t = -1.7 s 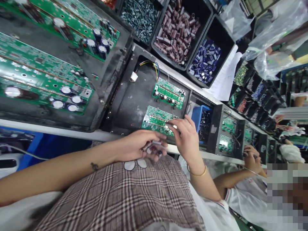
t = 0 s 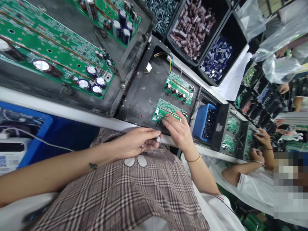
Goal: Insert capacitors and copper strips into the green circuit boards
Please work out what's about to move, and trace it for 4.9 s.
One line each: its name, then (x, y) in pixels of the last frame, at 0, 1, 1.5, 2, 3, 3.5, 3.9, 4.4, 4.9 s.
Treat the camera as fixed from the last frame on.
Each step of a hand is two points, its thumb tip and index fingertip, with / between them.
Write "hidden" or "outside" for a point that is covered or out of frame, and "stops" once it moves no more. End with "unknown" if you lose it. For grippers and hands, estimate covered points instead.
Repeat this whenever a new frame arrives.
bunch of brown capacitors: (154, 141) (151, 142) (151, 142) (150, 143) (146, 140) (150, 138) (159, 109) hidden hidden
left hand: (161, 133)/(161, 138) (156, 135)/(158, 140) (159, 135)/(160, 138) (158, 135)/(159, 138) (155, 139)/(160, 137) (160, 142)/(163, 142) (171, 121)/(174, 122) (208, 64)/(213, 52) (217, 71)/(217, 65)
right hand: (167, 128)/(160, 123) (167, 126)/(163, 122) (166, 126)/(163, 122) (165, 126)/(163, 124) (160, 119)/(158, 117) (158, 120)/(157, 117) (160, 119)/(158, 120) (160, 119)/(158, 121) (214, 88)/(209, 87)

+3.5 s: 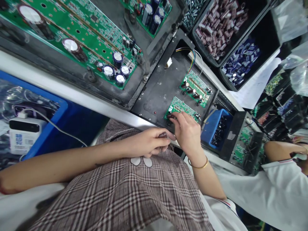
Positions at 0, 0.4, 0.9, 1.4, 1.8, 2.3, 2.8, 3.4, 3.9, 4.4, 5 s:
bunch of brown capacitors: (163, 137) (183, 107) hidden hidden hidden hidden hidden hidden hidden hidden hidden
bunch of blue capacitors: hidden hidden hidden hidden hidden (234, 69) (272, 31) (201, 105) (200, 112) (202, 115) (204, 112)
left hand: (174, 143)/(176, 143) (196, 122)/(196, 124) (232, 65)/(240, 52) (239, 74)/(239, 67) (241, 69)/(238, 65) (238, 68)/(240, 67) (291, 22)/(286, 31) (211, 99)/(212, 100) (209, 104)/(212, 107) (214, 109)/(214, 110) (214, 100)/(213, 110)
right hand: (172, 118)/(171, 115) (174, 118)/(171, 119) (174, 118)/(172, 120) (236, 92)/(229, 90) (232, 80)/(230, 74) (240, 78)/(239, 74) (213, 97)/(209, 95) (211, 96)/(207, 93) (221, 109)/(218, 102) (210, 102)/(206, 99) (210, 103)/(204, 97)

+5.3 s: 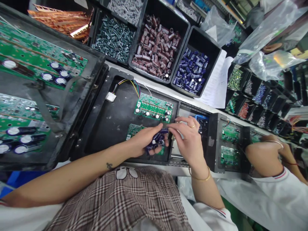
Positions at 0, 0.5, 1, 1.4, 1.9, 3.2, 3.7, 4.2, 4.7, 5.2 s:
bunch of blue capacitors: (156, 140) (155, 141) (153, 141) (151, 138) (152, 140) (142, 182) (142, 179) (144, 178) (146, 177) (146, 175)
left hand: (164, 124)/(166, 137) (164, 134)/(169, 133) (167, 132)/(164, 132) (165, 128)/(162, 127) (164, 130)/(164, 128) (158, 167)/(160, 174) (153, 164)/(156, 171) (157, 161)/(157, 174) (155, 168)/(158, 176) (157, 158)/(155, 173)
right hand: (172, 128)/(167, 124) (176, 119)/(173, 116) (175, 116)/(171, 115) (174, 116)/(170, 115) (170, 128)/(169, 124) (164, 149)/(161, 146) (163, 149)/(160, 144) (159, 165)/(156, 157) (162, 157)/(159, 151) (161, 161)/(157, 151)

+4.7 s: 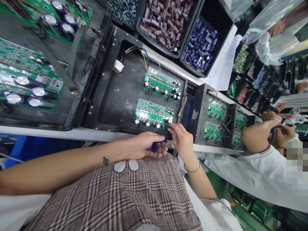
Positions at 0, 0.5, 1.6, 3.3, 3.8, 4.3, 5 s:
black tray with two circuit boards: (214, 121) (214, 121) (214, 121) (219, 122) (207, 118) (205, 113) (166, 107)
black tray with two circuit boards: (138, 92) (138, 92) (138, 92) (138, 92) (138, 92) (138, 92) (41, 63)
left hand: (165, 138)/(168, 144) (166, 130)/(166, 142) (166, 133)/(169, 141) (173, 33)/(164, 11) (176, 43)/(174, 25) (174, 43)/(172, 25) (175, 32)/(174, 25)
right hand: (170, 130)/(167, 125) (169, 133)/(165, 124) (176, 137)/(172, 132) (199, 127)/(199, 129) (181, 130)/(185, 133) (176, 128)/(181, 131) (117, 114)/(123, 109)

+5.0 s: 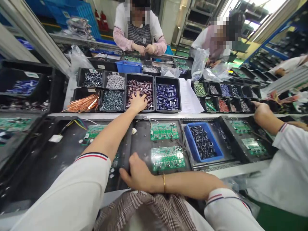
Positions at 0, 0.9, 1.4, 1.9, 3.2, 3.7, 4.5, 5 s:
bunch of brown capacitors: hidden (141, 99) (134, 107) (127, 154) (122, 160) (121, 157) stops
black tray with two circuit boards: (160, 148) (136, 148) stops
black tray with two circuit boards: (77, 157) (53, 156) stops
left hand: (147, 100)/(146, 96) (145, 98)/(147, 96) (134, 102)/(140, 102) (132, 145)/(137, 146) (127, 150)/(130, 153) (126, 144)/(128, 151) (125, 149)/(131, 148) (124, 147)/(125, 149)
right hand: (121, 172)/(126, 165) (153, 105)/(150, 105) (151, 138)/(148, 137) (149, 138)/(147, 137) (141, 137)/(140, 137) (136, 140)/(136, 137) (133, 139)/(130, 139) (132, 139)/(129, 140)

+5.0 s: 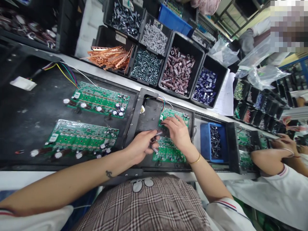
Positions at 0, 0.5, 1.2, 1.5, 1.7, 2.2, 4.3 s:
bunch of brown capacitors: (154, 141) (155, 138) (165, 201) (163, 190) (164, 187) (163, 186) hidden
left hand: (159, 132)/(160, 134) (157, 128)/(159, 133) (182, 191)/(176, 192) (175, 182)/(177, 182) (171, 176)/(175, 181) (173, 176)/(172, 180) unknown
right hand: (167, 125)/(160, 123) (163, 128)/(157, 125) (181, 162)/(176, 158) (181, 163)/(175, 158) (181, 163)/(176, 158) (182, 169)/(173, 162) (163, 163)/(158, 160)

